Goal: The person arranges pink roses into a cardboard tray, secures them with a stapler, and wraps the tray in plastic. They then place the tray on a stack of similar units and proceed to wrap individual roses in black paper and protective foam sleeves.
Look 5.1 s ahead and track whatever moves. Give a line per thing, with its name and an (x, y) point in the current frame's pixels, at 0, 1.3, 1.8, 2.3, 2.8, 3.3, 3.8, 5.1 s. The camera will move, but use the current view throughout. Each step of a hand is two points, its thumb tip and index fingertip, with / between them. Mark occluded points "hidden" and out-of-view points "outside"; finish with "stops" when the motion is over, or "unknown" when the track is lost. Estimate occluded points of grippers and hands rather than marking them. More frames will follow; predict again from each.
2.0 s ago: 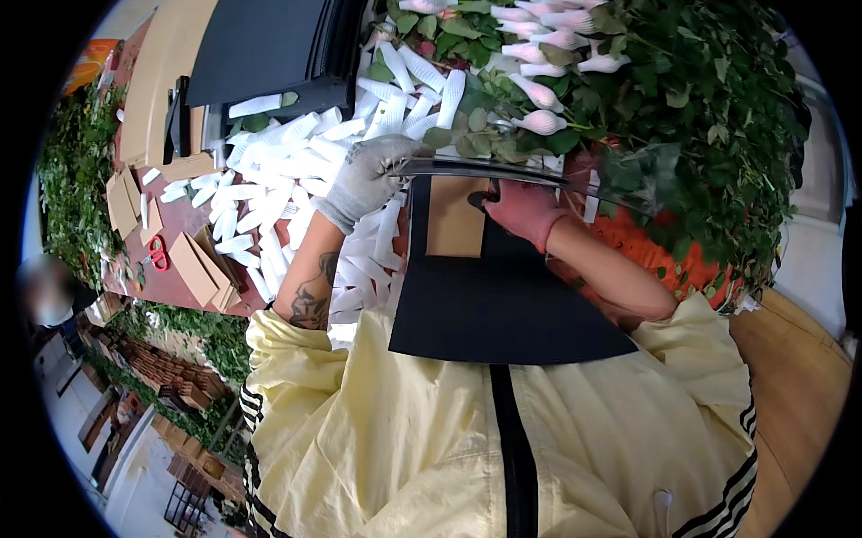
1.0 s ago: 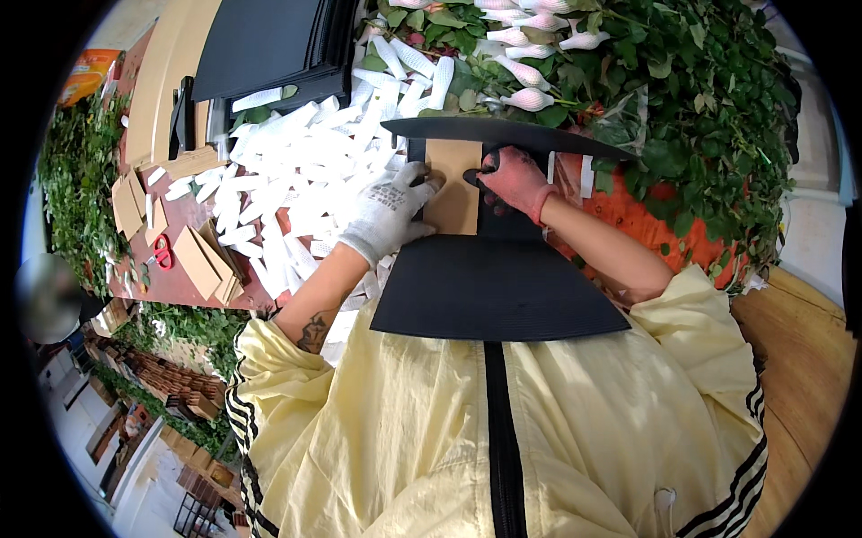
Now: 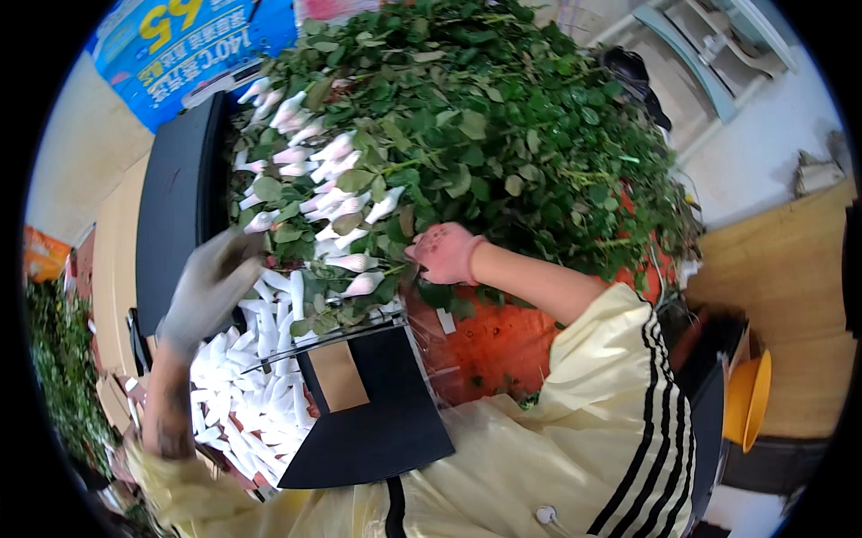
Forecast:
bunch of leafy pink roses: (418, 258) (443, 112) (684, 19) (743, 122) (569, 182) (660, 172) (499, 224) (464, 231)
left hand: (256, 270)/(257, 246) (369, 167)/(368, 162) (403, 215)/(393, 194) (374, 251)/(369, 244) (365, 219)/(379, 198) (356, 275)/(354, 264) (372, 239)/(378, 235) (382, 184)/(399, 182)
right hand: (427, 281)/(418, 255) (458, 124)/(433, 90) (681, 36)/(683, 20) (760, 142)/(760, 105) (591, 206)/(585, 158) (670, 185)/(674, 145) (538, 252)/(515, 196) (489, 258)/(481, 202)

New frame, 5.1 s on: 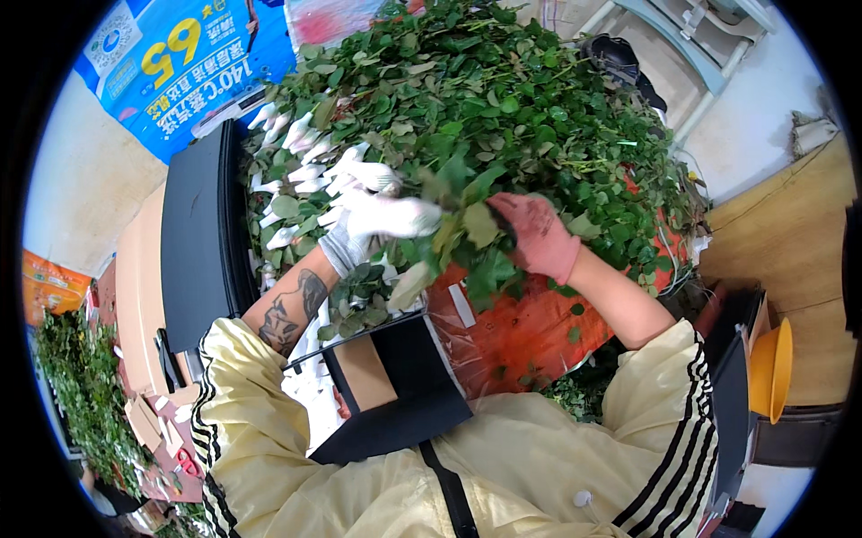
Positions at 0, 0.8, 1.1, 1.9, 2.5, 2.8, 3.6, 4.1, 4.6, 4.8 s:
bunch of leafy pink roses: (471, 226) (769, 112) (501, 320) (393, 364) (394, 349) (398, 352) (420, 349) (425, 356) (432, 345) (429, 345)
leafy pink rose stem: hidden hidden hidden hidden hidden hidden hidden (390, 262) (661, 75) (692, 126)
white foam net sleeve: hidden hidden hidden hidden hidden hidden hidden (358, 273) (706, 52) (758, 77)
left hand: (392, 191)/(407, 188) (332, 249)/(348, 235) (340, 243)/(343, 223) (367, 410)/(369, 392) (372, 403)/(366, 389) (371, 404)/(365, 396) (375, 394)/(372, 371) (374, 402)/(367, 363) stops

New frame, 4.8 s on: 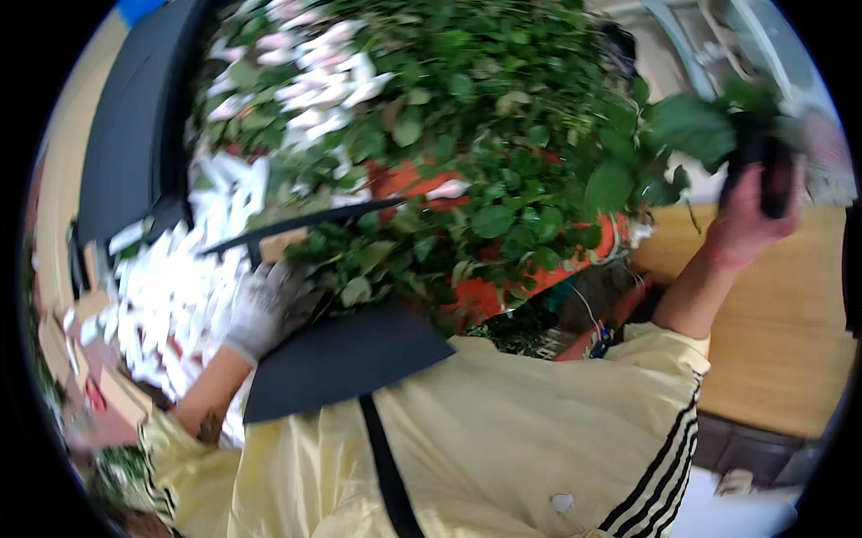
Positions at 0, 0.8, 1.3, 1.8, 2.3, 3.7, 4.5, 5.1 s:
bunch of leafy pink roses: (370, 262) (365, 278) (359, 275) (347, 267) (358, 268) (349, 269) (358, 270) (359, 273)
leafy pink rose stem: (734, 132) (357, 271) (339, 296) (322, 320) (321, 322) (320, 320) (320, 320) hidden
white foam net sleeve: (819, 137) hidden hidden (299, 330) (227, 300) hidden hidden hidden
white foam net sleeve: hidden hidden hidden (291, 313) (288, 310) (270, 317) hidden hidden
left hand: (302, 316)/(303, 270) (303, 318)/(302, 262) (300, 307)/(303, 260) (283, 337)/(279, 322) (225, 336)/(226, 323) (260, 330)/(266, 302) (266, 306)/(264, 290) (278, 324)/(283, 294)
right hand: (735, 150)/(750, 129) (335, 259)/(320, 242) (432, 238)/(391, 210) (336, 329)/(329, 310) (332, 318)/(331, 315) (326, 305)/(322, 300) (317, 286)/(302, 274) (317, 289)/(313, 281)

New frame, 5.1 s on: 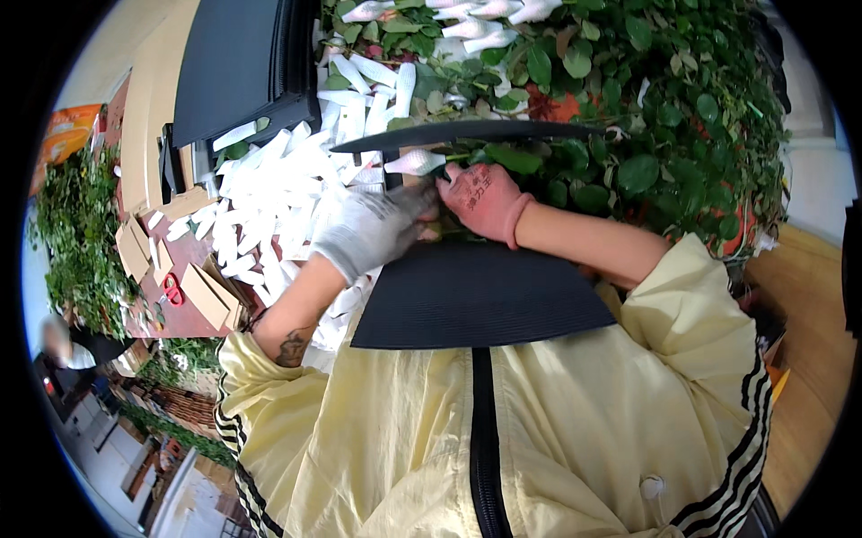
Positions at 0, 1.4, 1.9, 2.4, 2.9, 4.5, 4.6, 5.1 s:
bunch of leafy pink roses: (512, 188) (523, 179) (510, 196) (508, 195) (534, 187) stops
left hand: (409, 226)/(422, 195) (418, 195)/(427, 167) (419, 206)/(420, 180) (416, 208)/(420, 173) (426, 236)/(434, 201) outside outside outside
right hand: (460, 197)/(455, 188) (452, 168)/(449, 155) outside outside unknown

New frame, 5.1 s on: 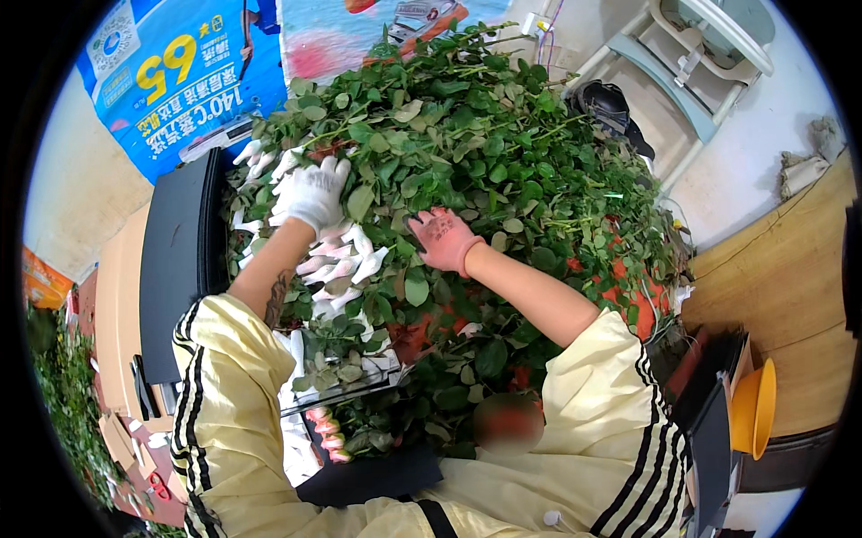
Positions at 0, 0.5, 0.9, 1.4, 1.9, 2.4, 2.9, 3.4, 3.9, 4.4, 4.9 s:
leafy rose stems with sleeved buds: (377, 182) (336, 128) hidden hidden hidden hidden hidden hidden hidden hidden hidden
long-stemmed pink rose: hidden hidden hidden (373, 134) (420, 228) (722, 109) (396, 46) (435, 73) (589, 59) hidden (279, 414)
white foam net sleeve: hidden hidden hidden hidden (401, 265) (778, 122) (337, 51) (357, 85) (606, 34) hidden (263, 433)
left hand: (335, 202)/(341, 170) (286, 144)/(285, 126) (324, 177)/(329, 137) (329, 141)/(332, 126) (315, 133)/(315, 123) (343, 165)/(342, 157) (392, 175)/(351, 124) (398, 85)/(390, 77) (371, 164)/(358, 122) (376, 180)/(359, 145) outside/(217, 434)
right hand: (422, 253)/(415, 221) (451, 251)/(430, 241) (420, 206)/(405, 204) (402, 136)/(400, 116) (448, 212)/(428, 200) (710, 104)/(710, 99) (411, 73)/(405, 36) (481, 85)/(492, 44) (588, 75)/(597, 55) unknown

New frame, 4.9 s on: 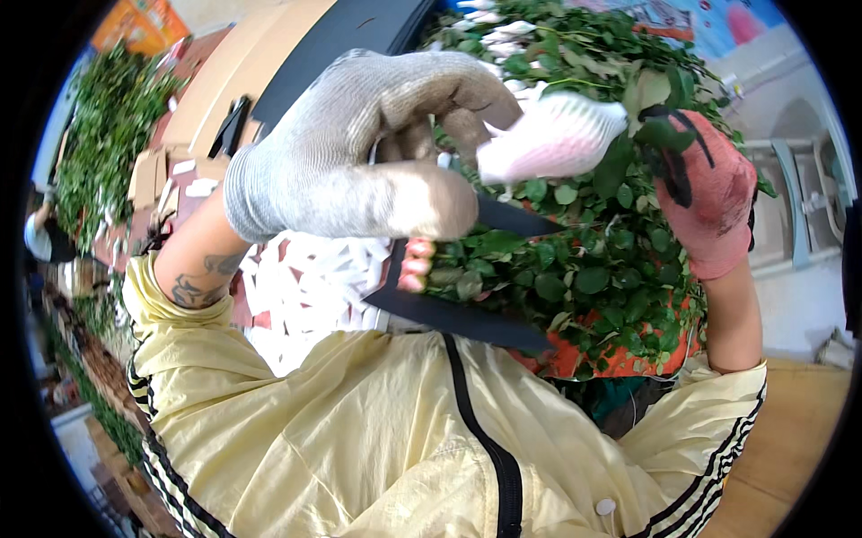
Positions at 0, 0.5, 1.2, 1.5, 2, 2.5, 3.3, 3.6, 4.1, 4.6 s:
bunch of leafy pink roses: (492, 269) (492, 269) (492, 269) (492, 269) (492, 269) (492, 269) (484, 272) (478, 275) (470, 279) (470, 286)
long-stemmed pink rose: (626, 124) (518, 213) (497, 218) (534, 191) (630, 227) (653, 266) (454, 224) (448, 223) (445, 228) (449, 230)
white foam net sleeve: (552, 139) (442, 229) (438, 234) (328, 215) hidden hidden hidden hidden hidden hidden
left hand: (498, 214)/(492, 108) (342, 212)/(350, 215) (382, 257)/(379, 256) (293, 234)/(295, 239) (613, 285)/(660, 185) (636, 314)/(689, 244) (426, 286)/(435, 246) (424, 288)/(434, 252) (420, 289)/(428, 255) (417, 286)/(427, 249)
right hand: (655, 159)/(656, 117) (572, 233)/(551, 189) (566, 249)/(539, 211) (590, 238)/(581, 186) (623, 258)/(634, 206) (678, 279)/(662, 213) (490, 250)/(481, 232) (473, 244)/(455, 228) (467, 246)/(441, 230) (472, 249)/(455, 232)

